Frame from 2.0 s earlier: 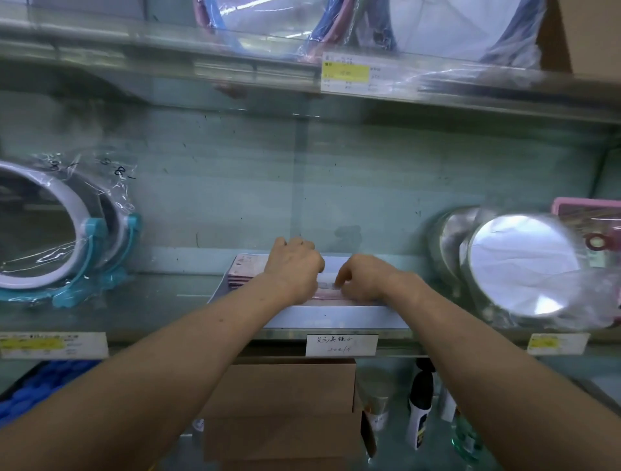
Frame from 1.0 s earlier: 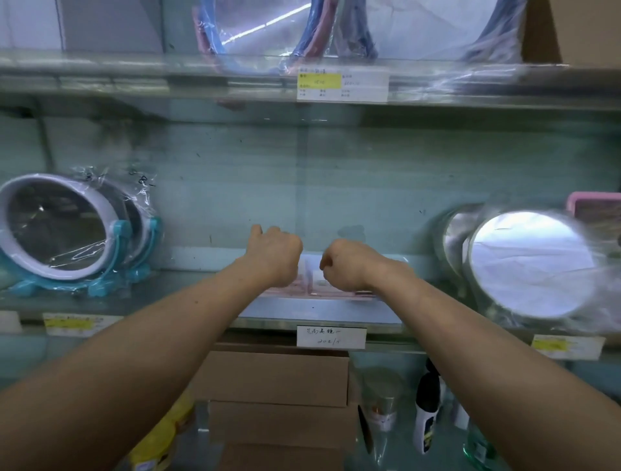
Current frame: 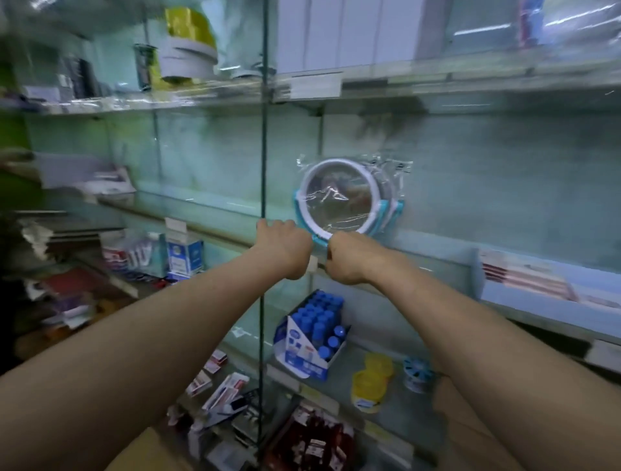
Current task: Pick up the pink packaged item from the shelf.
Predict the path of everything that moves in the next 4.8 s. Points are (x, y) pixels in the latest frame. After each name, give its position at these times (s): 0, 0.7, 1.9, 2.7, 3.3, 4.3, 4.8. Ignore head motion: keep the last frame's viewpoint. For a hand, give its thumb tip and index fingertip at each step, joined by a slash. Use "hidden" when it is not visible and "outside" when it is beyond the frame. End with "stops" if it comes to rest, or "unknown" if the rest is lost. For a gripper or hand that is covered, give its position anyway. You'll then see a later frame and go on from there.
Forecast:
left hand: (295, 253)/(302, 234) (159, 247)/(168, 236) (121, 206)/(127, 197) (106, 195)/(112, 187) (120, 184)/(127, 180) (112, 183)/(119, 177) (119, 170)/(124, 166)
right hand: (332, 260)/(330, 259) (197, 247)/(193, 248) (141, 204)/(142, 203) (117, 191)/(118, 192) (137, 182)/(135, 180) (106, 187)/(109, 186) (122, 174)/(129, 173)

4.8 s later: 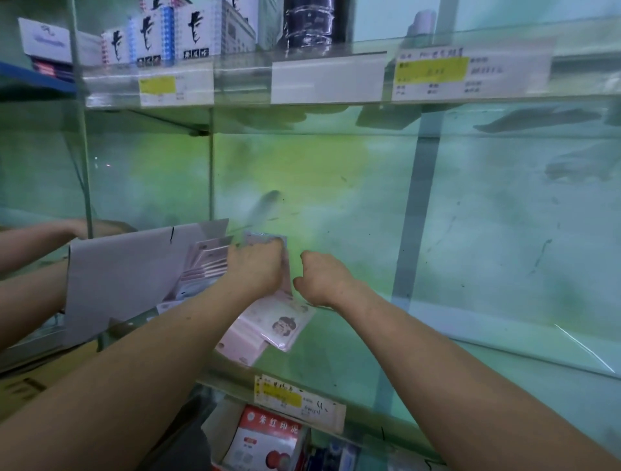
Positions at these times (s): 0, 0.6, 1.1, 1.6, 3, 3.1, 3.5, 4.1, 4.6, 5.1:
pink packaged notepad: (281, 260) (312, 269) (320, 274) (403, 298) hidden hidden hidden hidden hidden hidden
left hand: (272, 260)/(276, 247) (274, 249)/(276, 220) (269, 251)/(282, 245) (347, 252)/(363, 242) unknown
right hand: (299, 278)/(305, 269) (332, 269)/(329, 267) (347, 269)/(345, 275) (417, 286)/(425, 301) unknown

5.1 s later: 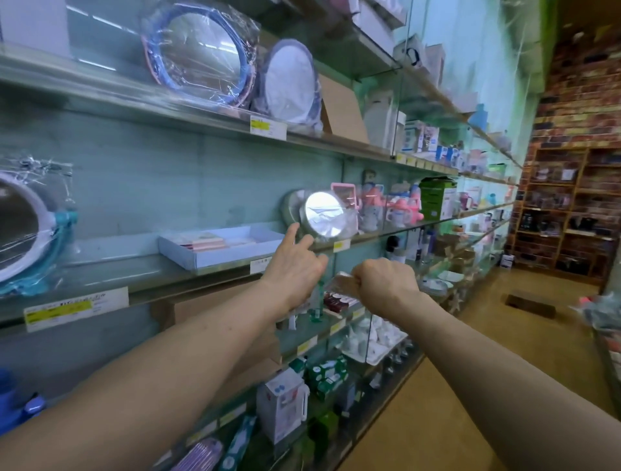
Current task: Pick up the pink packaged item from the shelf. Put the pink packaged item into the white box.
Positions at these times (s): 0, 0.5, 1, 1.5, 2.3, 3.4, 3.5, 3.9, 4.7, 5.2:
pink packaged notepad: (343, 285) (304, 235) (269, 219) (234, 231) (209, 236) (224, 250) (222, 250) (224, 249) (208, 251) (215, 251)
white and pale blue packaged notepad: hidden (284, 247) (252, 219) (229, 223) (227, 234) (214, 224) (213, 224) (216, 231) (220, 233) (224, 232)
left hand: (302, 267)/(313, 261) (281, 210)/(288, 208) (233, 190)/(242, 192) (208, 206)/(219, 204) (223, 223)/(225, 216) (195, 217)/(195, 206) (193, 216)/(191, 207) (195, 228)/(191, 215) (210, 240)/(212, 244) (235, 253)/(214, 256)
right hand: (360, 276)/(361, 282) (335, 230)/(328, 232) (292, 210)/(287, 212) (271, 217)/(270, 221) (257, 227)/(245, 212) (261, 227)/(260, 229) (256, 230)/(255, 234) (253, 229)/(242, 231) (228, 255)/(232, 253) (253, 241)/(248, 246)

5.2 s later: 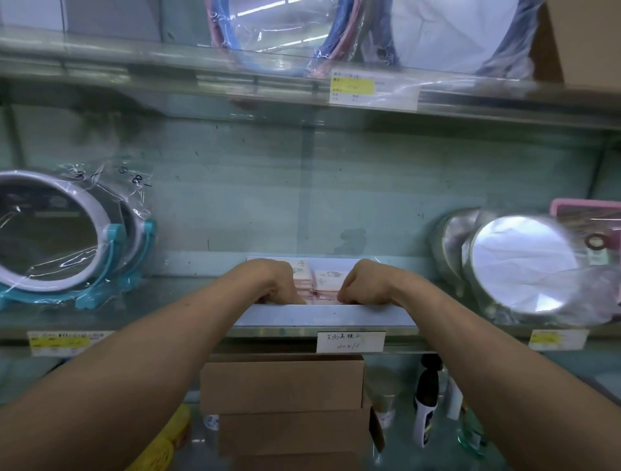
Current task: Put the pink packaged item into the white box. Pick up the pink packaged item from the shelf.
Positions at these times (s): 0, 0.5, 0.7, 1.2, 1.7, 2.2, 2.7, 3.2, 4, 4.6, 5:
pink packaged notepad: (330, 282) (352, 277) (352, 277) (352, 277) (352, 277) (352, 277) hidden hidden hidden hidden hidden
white and pale blue packaged notepad: (297, 272) (267, 272) (267, 272) (267, 272) (267, 272) (267, 272) hidden hidden hidden hidden hidden
left hand: (312, 306)/(286, 302) (281, 280)/(287, 274) (281, 281)/(286, 282) (240, 265)/(239, 247) (122, 296)/(124, 272) outside outside outside outside outside outside
right hand: (349, 292)/(347, 294) (350, 286)/(354, 293) (352, 284)/(355, 291) (287, 272)/(274, 274) (172, 293)/(170, 296) outside outside outside outside outside outside

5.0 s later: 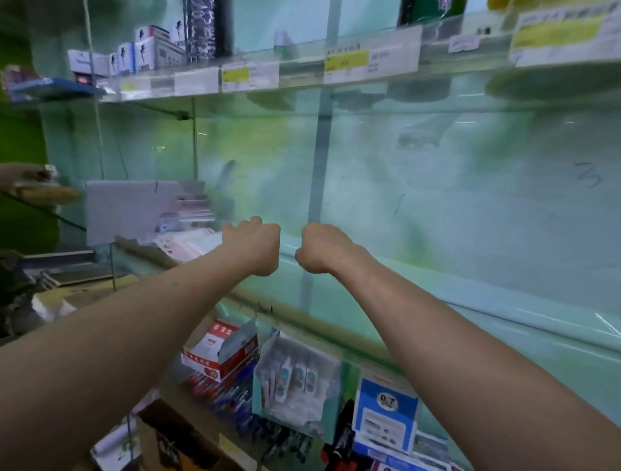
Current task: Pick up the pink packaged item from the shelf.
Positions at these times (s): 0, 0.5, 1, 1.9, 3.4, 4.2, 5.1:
pink and white cartoon notepad packet: (201, 242) (201, 242) (201, 242) (225, 222) (258, 242) (541, 426) hidden
pink cartoon notepad packet: (175, 247) (175, 247) (175, 247) (175, 247) (221, 246) (403, 356) hidden
left hand: (265, 250)/(269, 237) (255, 238)/(258, 225) (219, 238)/(226, 225) (226, 217)/(228, 225) (237, 241)/(240, 233) (447, 335)/(478, 353) unknown
right hand: (311, 250)/(313, 251) (291, 235)/(292, 236) (226, 247)/(241, 247) (215, 229)/(228, 231) (275, 242)/(281, 245) (582, 394)/(604, 413) unknown

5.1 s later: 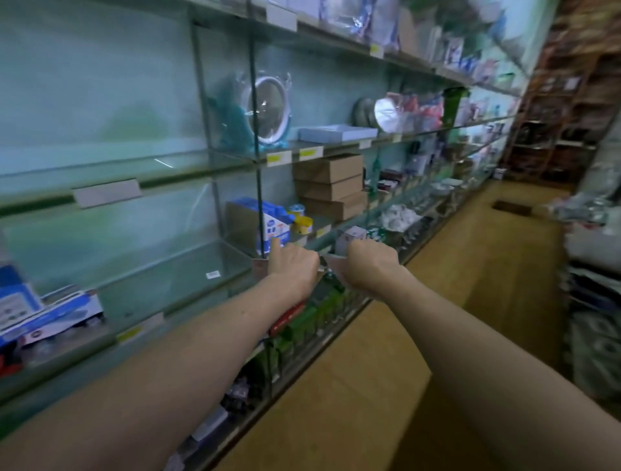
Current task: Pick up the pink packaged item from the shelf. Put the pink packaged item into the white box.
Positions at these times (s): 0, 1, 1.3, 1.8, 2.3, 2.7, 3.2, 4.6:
pink and white cartoon notepad packet: (337, 266) (430, 222) (450, 205) (467, 172) (437, 137) (406, 118) (370, 111) (336, 117)
pink cartoon notepad packet: (264, 267) (415, 216) (405, 196) (427, 171) (408, 131) (380, 112) (358, 106) (343, 129)
left hand: (306, 267)/(307, 264) (401, 214)/(407, 219) (425, 197)/(431, 201) (441, 171)/(448, 175) (418, 130)/(425, 133) (389, 109)/(394, 112) (352, 104)/(351, 102) (329, 120)/(331, 118)
right hand: (340, 259)/(355, 267) (425, 213)/(443, 224) (445, 198)/(464, 207) (465, 167)/(482, 175) (449, 135)/(445, 137) (419, 116)/(414, 117) (380, 110)/(375, 110) (347, 119)/(342, 111)

